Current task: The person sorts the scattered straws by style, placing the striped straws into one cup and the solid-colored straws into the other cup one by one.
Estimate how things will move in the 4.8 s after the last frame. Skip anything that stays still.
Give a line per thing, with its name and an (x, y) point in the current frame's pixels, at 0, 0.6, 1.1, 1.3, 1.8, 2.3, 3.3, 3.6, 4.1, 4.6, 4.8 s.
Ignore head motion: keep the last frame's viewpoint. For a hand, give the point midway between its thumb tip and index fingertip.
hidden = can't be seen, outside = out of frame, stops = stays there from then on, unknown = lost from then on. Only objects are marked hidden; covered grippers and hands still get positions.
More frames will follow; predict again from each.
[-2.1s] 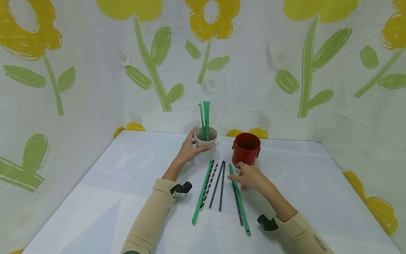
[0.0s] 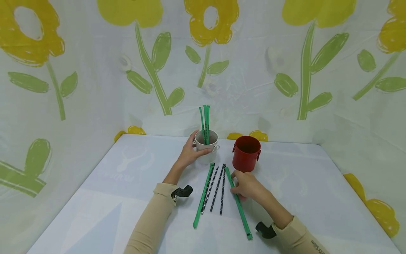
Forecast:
green wrapped straw: (239, 203) (239, 203) (240, 202) (241, 202) (242, 202) (241, 201) (239, 196) (237, 189) (232, 177) (231, 165) (231, 162)
right hand: (230, 187) (230, 187) (231, 185) (231, 185) (232, 183) (232, 184) (231, 180) (230, 174) (228, 164) (229, 158) (230, 156)

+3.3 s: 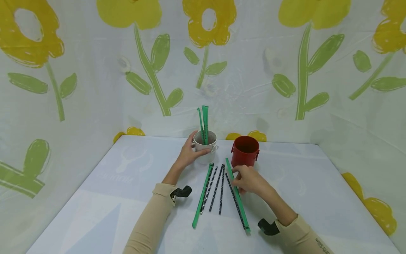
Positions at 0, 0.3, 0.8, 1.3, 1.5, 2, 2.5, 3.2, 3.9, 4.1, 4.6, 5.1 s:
green wrapped straw: (238, 195) (236, 189) (231, 177) (230, 164) (230, 162) (229, 149) (222, 123) (219, 119) (215, 124) (215, 125) (210, 125) (207, 124)
right hand: (230, 180) (229, 174) (227, 163) (228, 158) (228, 156) (228, 146) (221, 119) (217, 115) (214, 123) (213, 124) (212, 127) (214, 128)

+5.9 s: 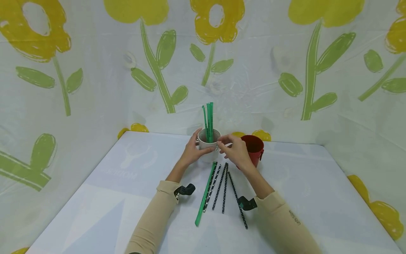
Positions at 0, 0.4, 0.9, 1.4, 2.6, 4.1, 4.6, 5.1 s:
right hand: (217, 142) (211, 154) (207, 165) (208, 173) (203, 176) (203, 179) (203, 175) (206, 174)

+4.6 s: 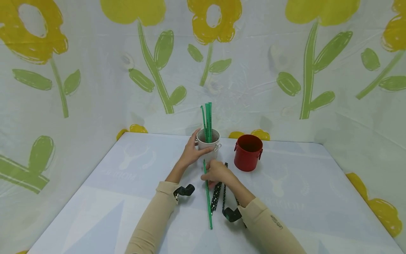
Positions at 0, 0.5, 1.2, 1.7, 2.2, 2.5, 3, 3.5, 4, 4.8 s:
green wrapped straw: (208, 195) (209, 195) (210, 194) (210, 185) (212, 168) (214, 154) (214, 134) (214, 113) (217, 112) (215, 123)
right hand: (203, 175) (205, 174) (206, 173) (207, 169) (210, 154) (213, 142) (215, 125) (216, 107) (217, 106) (215, 121)

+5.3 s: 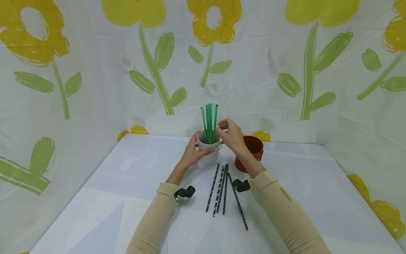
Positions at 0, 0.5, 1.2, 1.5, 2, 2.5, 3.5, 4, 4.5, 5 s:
right hand: (216, 126) (222, 130) (235, 140) (245, 137) (249, 138) (246, 142) stops

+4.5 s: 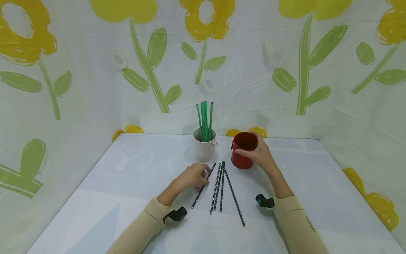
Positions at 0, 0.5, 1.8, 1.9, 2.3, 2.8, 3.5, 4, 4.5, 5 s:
black patterned straw: (203, 186) (202, 186) (208, 174) (208, 173) (209, 168) (210, 160) (229, 123) (240, 122) (244, 130) (248, 132)
left hand: (209, 179) (208, 179) (212, 165) (211, 162) (209, 157) (211, 149) (229, 115) (240, 114) (244, 126) (245, 126)

